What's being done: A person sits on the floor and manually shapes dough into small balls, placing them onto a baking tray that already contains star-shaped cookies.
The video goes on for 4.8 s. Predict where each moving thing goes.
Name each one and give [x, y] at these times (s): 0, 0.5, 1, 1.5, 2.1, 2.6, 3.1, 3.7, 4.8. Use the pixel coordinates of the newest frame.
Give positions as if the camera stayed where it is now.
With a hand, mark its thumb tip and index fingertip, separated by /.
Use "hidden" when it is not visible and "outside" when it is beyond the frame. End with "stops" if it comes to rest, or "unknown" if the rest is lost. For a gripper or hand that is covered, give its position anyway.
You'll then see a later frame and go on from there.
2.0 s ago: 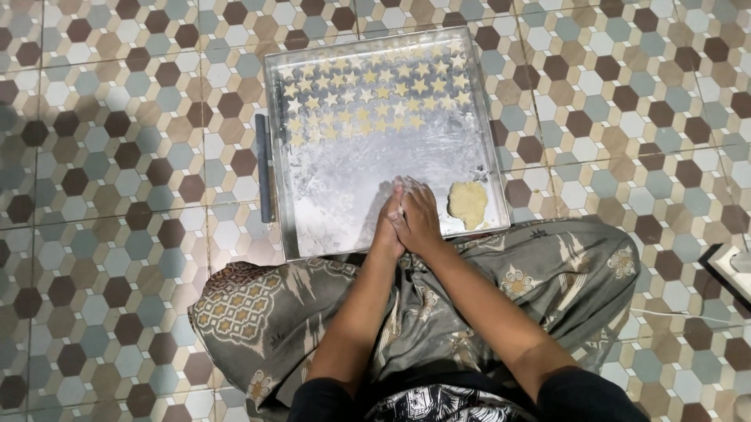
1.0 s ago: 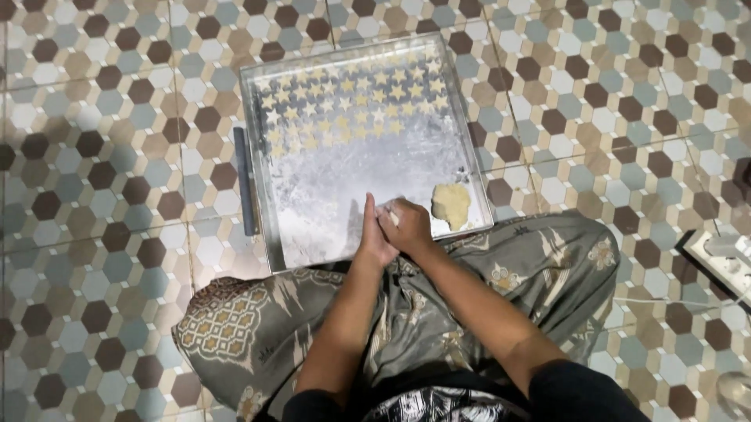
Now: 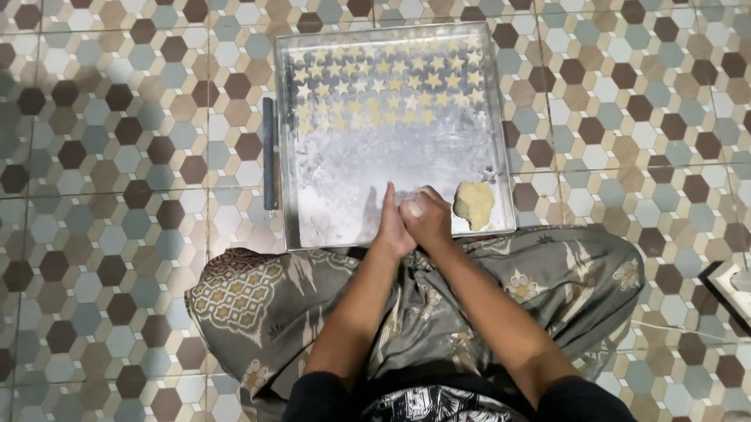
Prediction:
left hand: [390, 180]/[420, 188] [406, 182]/[420, 194] [398, 186]/[413, 193] [401, 179]/[430, 193] [408, 185]/[415, 192] [397, 174]/[434, 183] [403, 175]/[424, 185] [407, 183]/[415, 192] [386, 178]/[399, 189]
right hand: [399, 200]/[406, 205] [398, 202]/[406, 199] [393, 209]/[402, 185] [405, 194]/[412, 201] [407, 198]/[409, 170] [398, 200]/[407, 198] [403, 198]/[411, 183] [395, 199]/[401, 181] [425, 192]/[422, 173]

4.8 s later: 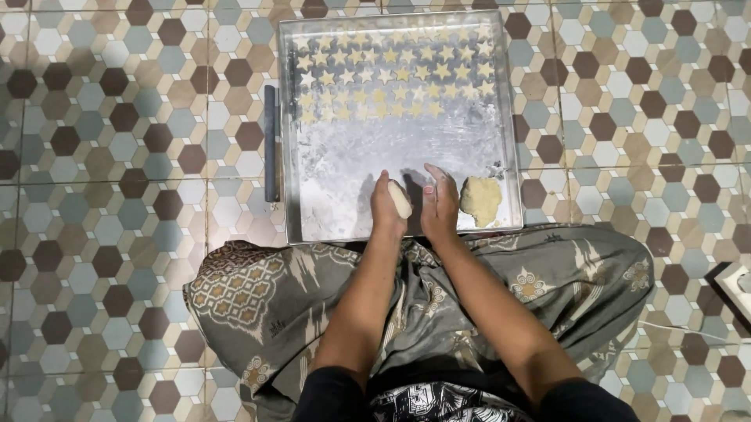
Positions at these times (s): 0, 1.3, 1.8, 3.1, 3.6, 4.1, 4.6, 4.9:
pale floured dough piece: [399, 199] [409, 199] [420, 205] [420, 202] [442, 199] [416, 191] [419, 204] [431, 205]
left hand: [385, 170]/[399, 181] [405, 184]/[410, 190] [398, 177]/[433, 188] [411, 179]/[418, 185] [436, 190]/[438, 184] [424, 193]/[422, 195] [420, 197]/[422, 193] [445, 200]/[443, 194]
right hand: [426, 186]/[422, 166] [402, 203]/[410, 167] [399, 197]/[413, 201] [423, 178]/[418, 177] [466, 170]/[443, 187] [432, 193]/[425, 174] [434, 195]/[424, 181] [457, 207]/[442, 187]

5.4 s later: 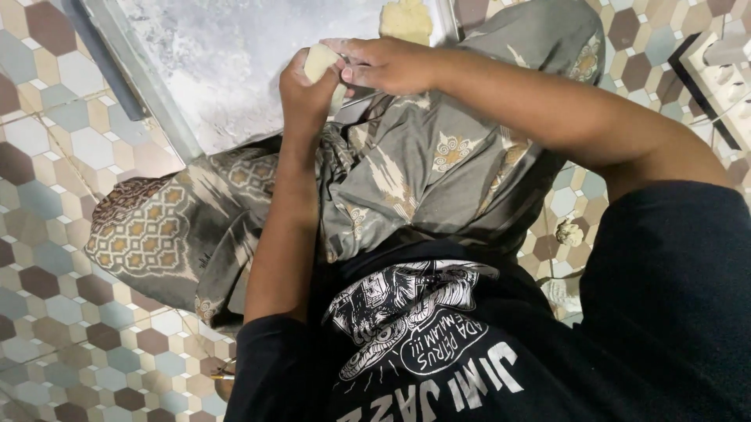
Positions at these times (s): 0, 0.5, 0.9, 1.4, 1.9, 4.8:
pale floured dough piece: [324, 73] [303, 82] [303, 83] [306, 90] [316, 74] [274, 82]
left hand: [341, 66]/[336, 57] [317, 74]/[311, 64] [315, 74]/[308, 63] [309, 68]/[314, 66] [298, 80]/[318, 54] [243, 63]/[263, 62]
right hand: [350, 72]/[328, 41] [572, 155]/[589, 162] [596, 165]/[600, 171] [521, 53]/[520, 51] [325, 47]/[317, 71] [560, 160]/[533, 173]

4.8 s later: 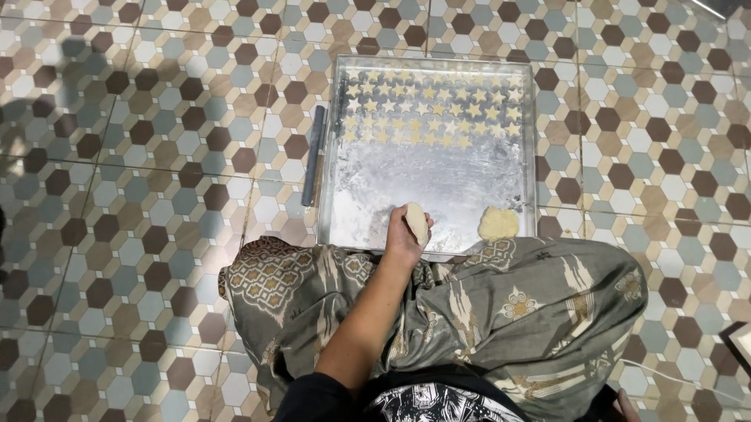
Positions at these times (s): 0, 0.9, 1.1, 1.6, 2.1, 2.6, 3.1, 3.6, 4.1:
pale floured dough piece: [415, 222] [422, 238] [424, 237] [426, 239] [423, 242] [426, 233] [430, 222] [460, 229] [424, 226]
left hand: [405, 205]/[415, 209] [409, 221]/[421, 223] [412, 221]/[423, 222] [415, 224]/[424, 224] [411, 226]/[424, 228] [417, 217]/[429, 219] [442, 216]/[433, 226] [467, 245]/[457, 226] [435, 218]/[436, 219]
right hand: [613, 389]/[583, 392] [633, 396]/[608, 421] [630, 390]/outside [623, 386]/[592, 418] [622, 392]/[619, 421] [525, 248]/[524, 242] [447, 230]/[435, 221] [476, 214]/[462, 221] [437, 216]/[434, 216]

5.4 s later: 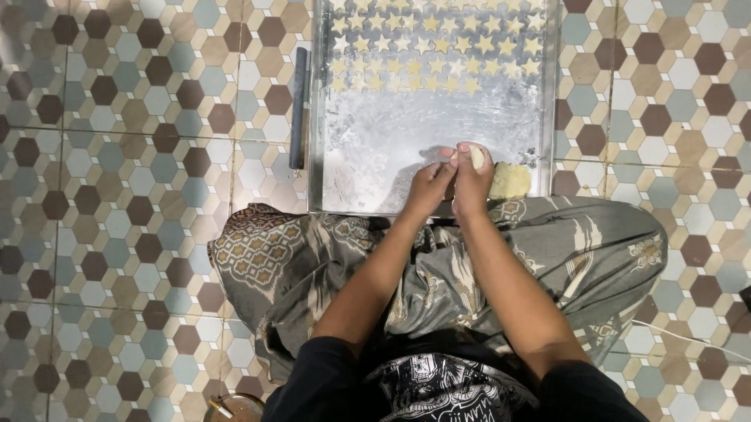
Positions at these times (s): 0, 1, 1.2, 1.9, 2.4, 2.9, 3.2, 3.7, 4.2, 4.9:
pale floured dough piece: [473, 157] [444, 165] [446, 176] [415, 170] [353, 181] [357, 179] [369, 158] [370, 156] [358, 172] [413, 180]
left hand: [455, 163]/[455, 170] [429, 144]/[441, 155] [435, 148]/[448, 160] [401, 155]/[397, 163] [269, 155]/[284, 149] [270, 151]/[281, 146] [266, 151]/[278, 145] [262, 146]/[276, 140] [267, 145]/[281, 139] [415, 178]/[409, 176]
right hand: [464, 144]/[460, 146] [447, 149]/[444, 164] [463, 140]/[454, 167] [419, 163]/[420, 160] [365, 186]/[367, 179] [368, 193]/[366, 176] [391, 155]/[387, 141] [378, 169]/[377, 150] [370, 186]/[373, 174] [421, 188]/[420, 181]

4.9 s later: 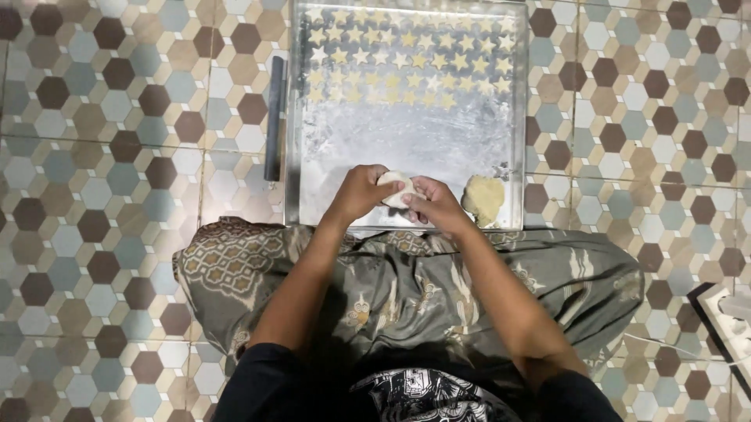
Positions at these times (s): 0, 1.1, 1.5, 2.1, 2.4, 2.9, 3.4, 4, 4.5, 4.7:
pale floured dough piece: [397, 190] [428, 189] [433, 193] [447, 186] [419, 179] [411, 172] [410, 175] [424, 179] [434, 199] [421, 196]
left hand: [400, 187]/[393, 186] [435, 182]/[429, 182] [439, 181]/[424, 191] [436, 173]/[424, 182] [409, 159]/[396, 157] [416, 162]/[413, 162] [416, 163]/[408, 185] [433, 171]/[419, 189] [427, 169]/[431, 188] [400, 158]/[427, 172]
right hand: [405, 198]/[402, 191] [444, 165]/[438, 182] [446, 175]/[432, 187] [483, 163]/[462, 170] [410, 175]/[425, 184] [416, 172]/[415, 179] [424, 170]/[411, 193] [442, 164]/[423, 184] [466, 162]/[449, 178] [456, 166]/[434, 175]

